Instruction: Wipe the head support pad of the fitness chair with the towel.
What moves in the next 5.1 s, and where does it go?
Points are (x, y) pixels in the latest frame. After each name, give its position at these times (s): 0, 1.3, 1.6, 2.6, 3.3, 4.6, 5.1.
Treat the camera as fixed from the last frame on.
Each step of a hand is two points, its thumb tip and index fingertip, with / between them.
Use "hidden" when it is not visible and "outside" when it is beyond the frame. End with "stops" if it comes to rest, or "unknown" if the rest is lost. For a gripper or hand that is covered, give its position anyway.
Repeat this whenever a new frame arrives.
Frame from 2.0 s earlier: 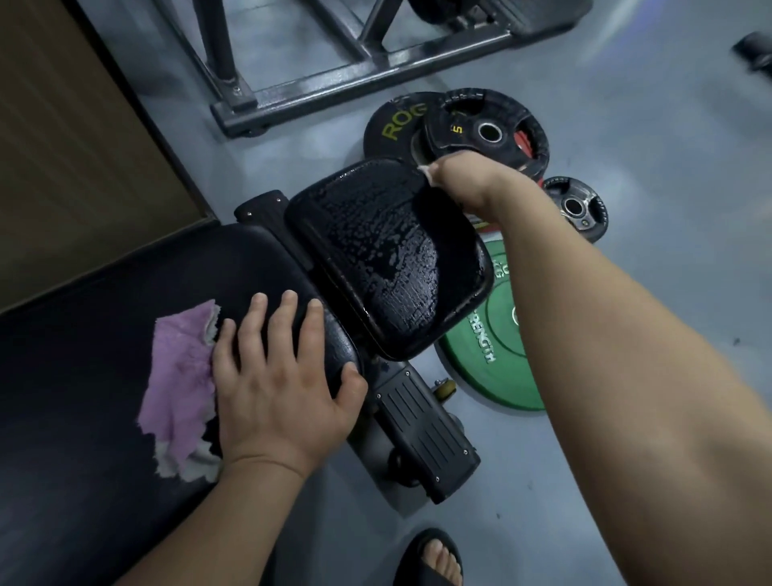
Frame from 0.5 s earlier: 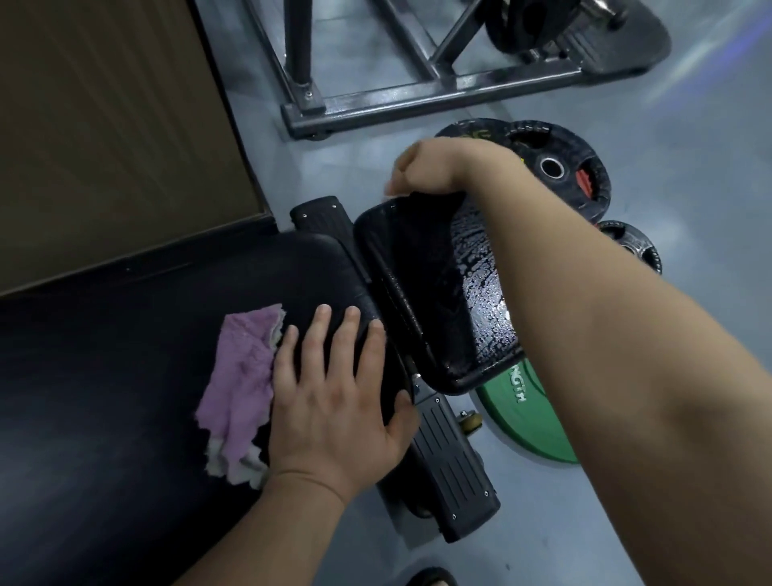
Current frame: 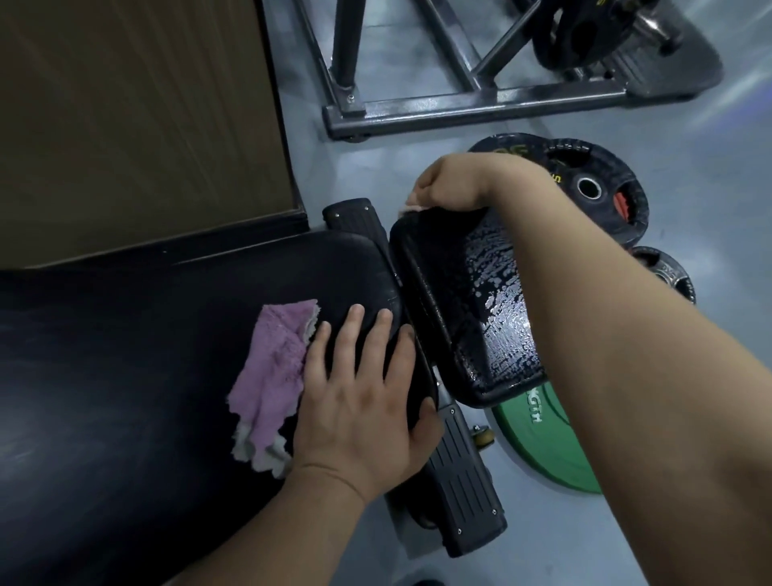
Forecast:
purple towel with grey underside: (273, 382) (273, 382) (273, 382) (273, 382) (273, 382) (273, 382) (299, 358)
off-white frayed rag: (408, 209) hidden hidden (591, 309) (594, 353) (519, 323) (488, 347)
left hand: (420, 398)/(393, 334) (420, 401)/(394, 335) (418, 400)/(393, 335) (421, 400)/(393, 333) (420, 400)/(393, 333) (430, 399)/(396, 334) (311, 393)/(307, 336)
right hand: (412, 204)/(416, 211) (411, 202)/(419, 201) (396, 207)/(398, 210) (584, 294)/(582, 308) (593, 355)/(577, 390) (520, 371)/(490, 332) (488, 366)/(474, 345)

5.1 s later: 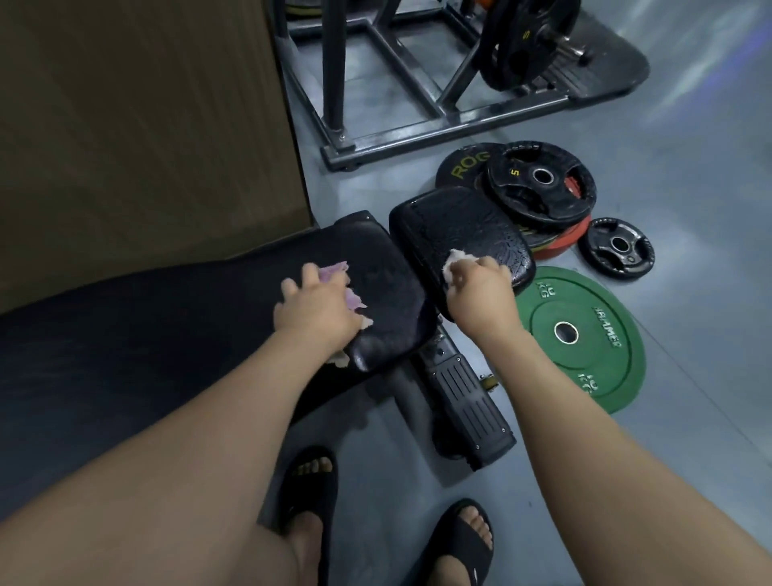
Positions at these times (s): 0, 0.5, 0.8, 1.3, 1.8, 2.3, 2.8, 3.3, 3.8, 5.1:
purple towel with grey underside: (343, 292) (313, 276) (409, 303) (468, 301) (461, 295) (439, 360) (518, 315) (512, 327) (482, 281) (490, 274)
off-white frayed rag: (457, 265) (357, 333) (357, 333) (357, 333) (357, 333) (350, 316) (343, 303) (329, 318) stops
left hand: (354, 309)/(345, 279) (313, 261)/(310, 238) (410, 284)/(410, 276) (433, 258)/(452, 264) (446, 262)/(440, 278) (409, 321)/(424, 302) (408, 319)/(415, 304) (441, 291)/(431, 269) (424, 289)/(397, 256) (430, 291)/(402, 265)
right hand: (463, 284)/(454, 275) (389, 279)/(380, 273) (418, 269)/(419, 279) (510, 260)/(493, 283) (492, 262)/(498, 246) (476, 349)/(490, 360) (545, 310)/(534, 300) (534, 319)/(512, 308) (479, 300)/(476, 280) (476, 289)/(495, 268)

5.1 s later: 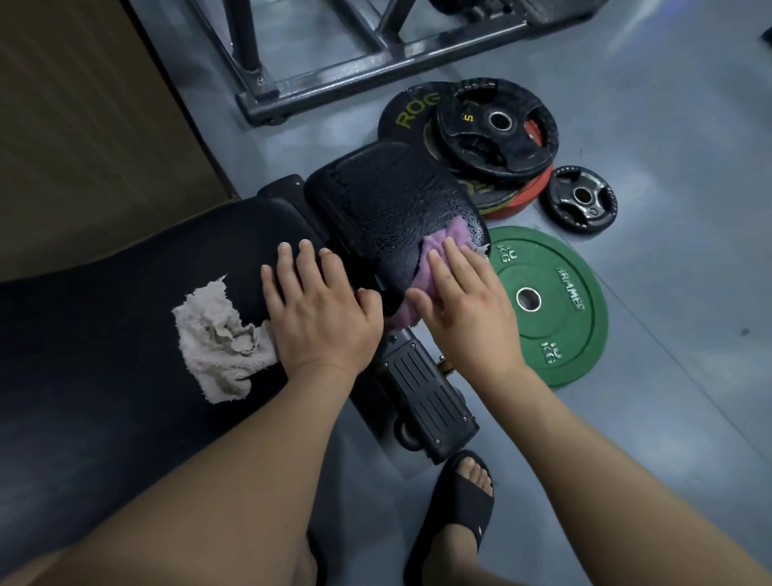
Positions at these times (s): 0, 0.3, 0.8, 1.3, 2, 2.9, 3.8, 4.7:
purple towel with grey underside: (434, 260) (439, 260) (453, 266) (478, 222) (469, 220) (438, 200) (427, 192) (430, 182)
right hand: (417, 281)/(441, 250) (422, 289)/(435, 255) (423, 290)/(439, 270) (476, 235)/(478, 218) (465, 244)/(459, 220) (457, 244)/(435, 201) (440, 220)/(417, 190) (437, 215)/(420, 181)

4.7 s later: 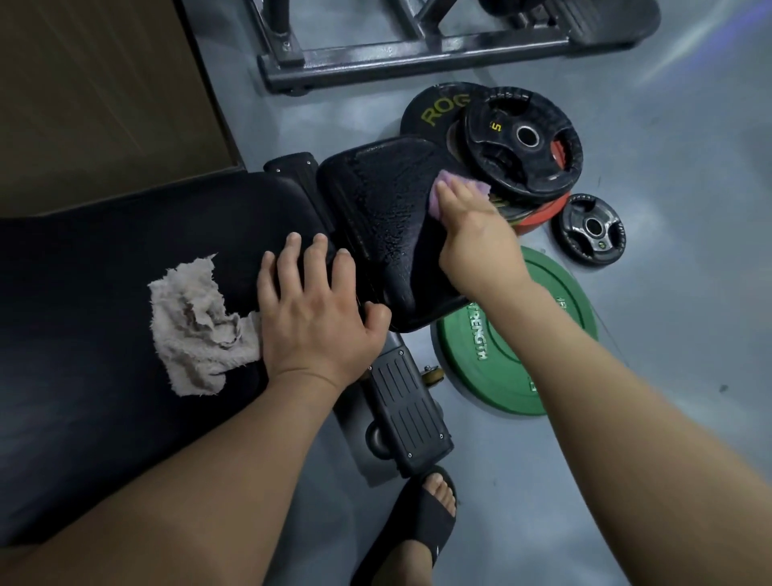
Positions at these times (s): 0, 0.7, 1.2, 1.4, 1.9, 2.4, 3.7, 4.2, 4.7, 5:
purple towel with grey underside: (454, 191) (408, 249) (408, 261) (385, 261) (371, 248) (360, 213) (393, 139) (400, 164) (385, 202) (383, 212)
left hand: (366, 302)/(335, 261) (357, 297)/(334, 257) (347, 296)/(319, 241) (336, 306)/(295, 241) (337, 310)/(300, 243) (338, 311)/(302, 245) (337, 314)/(305, 252) stops
right hand: (454, 227)/(442, 187) (433, 279)/(397, 245) (419, 301)/(389, 261) (399, 306)/(360, 271) (385, 280)/(348, 250) (372, 249)/(337, 218) (422, 172)/(396, 156) (409, 210)/(386, 179) (412, 244)/(375, 201) (398, 263)/(370, 210)

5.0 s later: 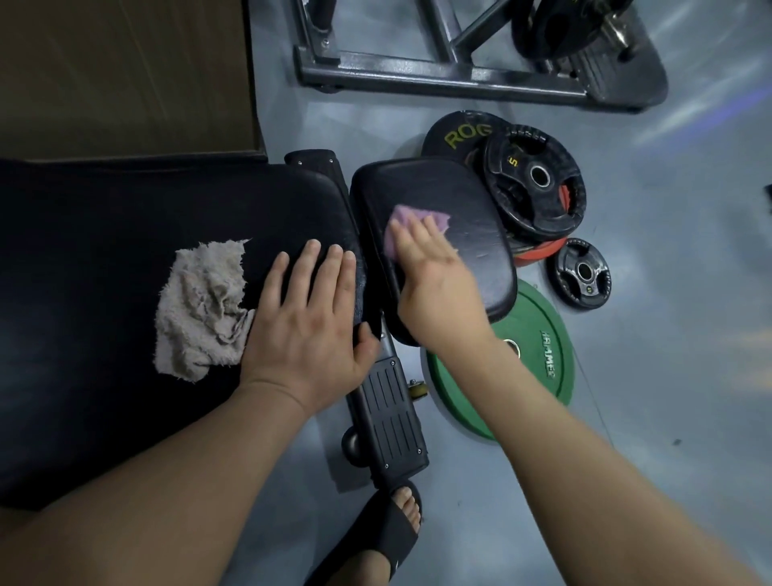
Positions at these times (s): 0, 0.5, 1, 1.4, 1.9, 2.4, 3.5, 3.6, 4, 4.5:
purple towel with grey underside: (415, 227) (448, 258) (420, 255) (411, 189) (428, 178) (406, 173) hidden hidden (457, 154) (494, 208)
right hand: (421, 278)/(401, 223) (455, 306)/(440, 255) (426, 306)/(403, 255) (417, 230)/(394, 185) (429, 223)/(414, 171) (423, 213)/(396, 172) (411, 135)/(419, 157) (371, 144)/(379, 169) (472, 145)/(457, 165) (498, 195)/(480, 208)

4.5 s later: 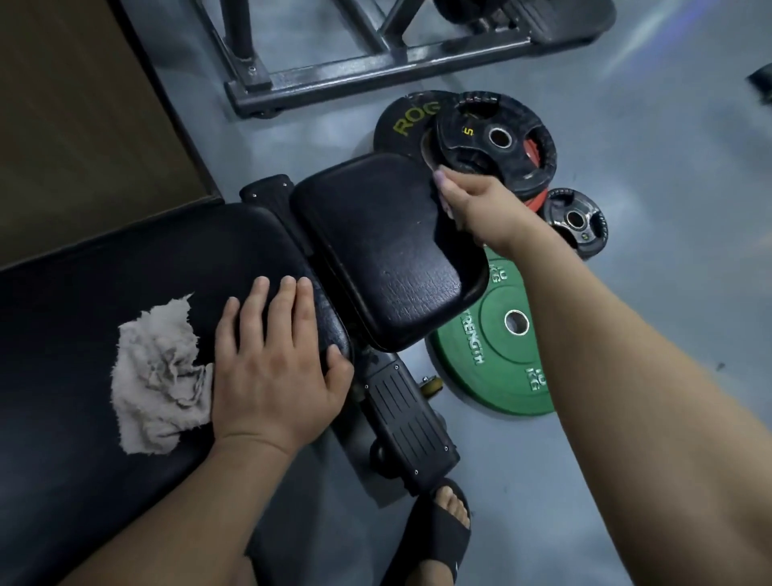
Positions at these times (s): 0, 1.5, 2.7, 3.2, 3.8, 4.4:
purple towel with grey underside: (442, 187) (460, 310) (395, 241) (359, 230) (349, 262) (396, 353)
right hand: (440, 174)/(429, 191) (468, 303)/(455, 298) (374, 262)/(390, 224) (345, 258)/(349, 222) (346, 305)/(332, 269) (417, 358)/(393, 356)

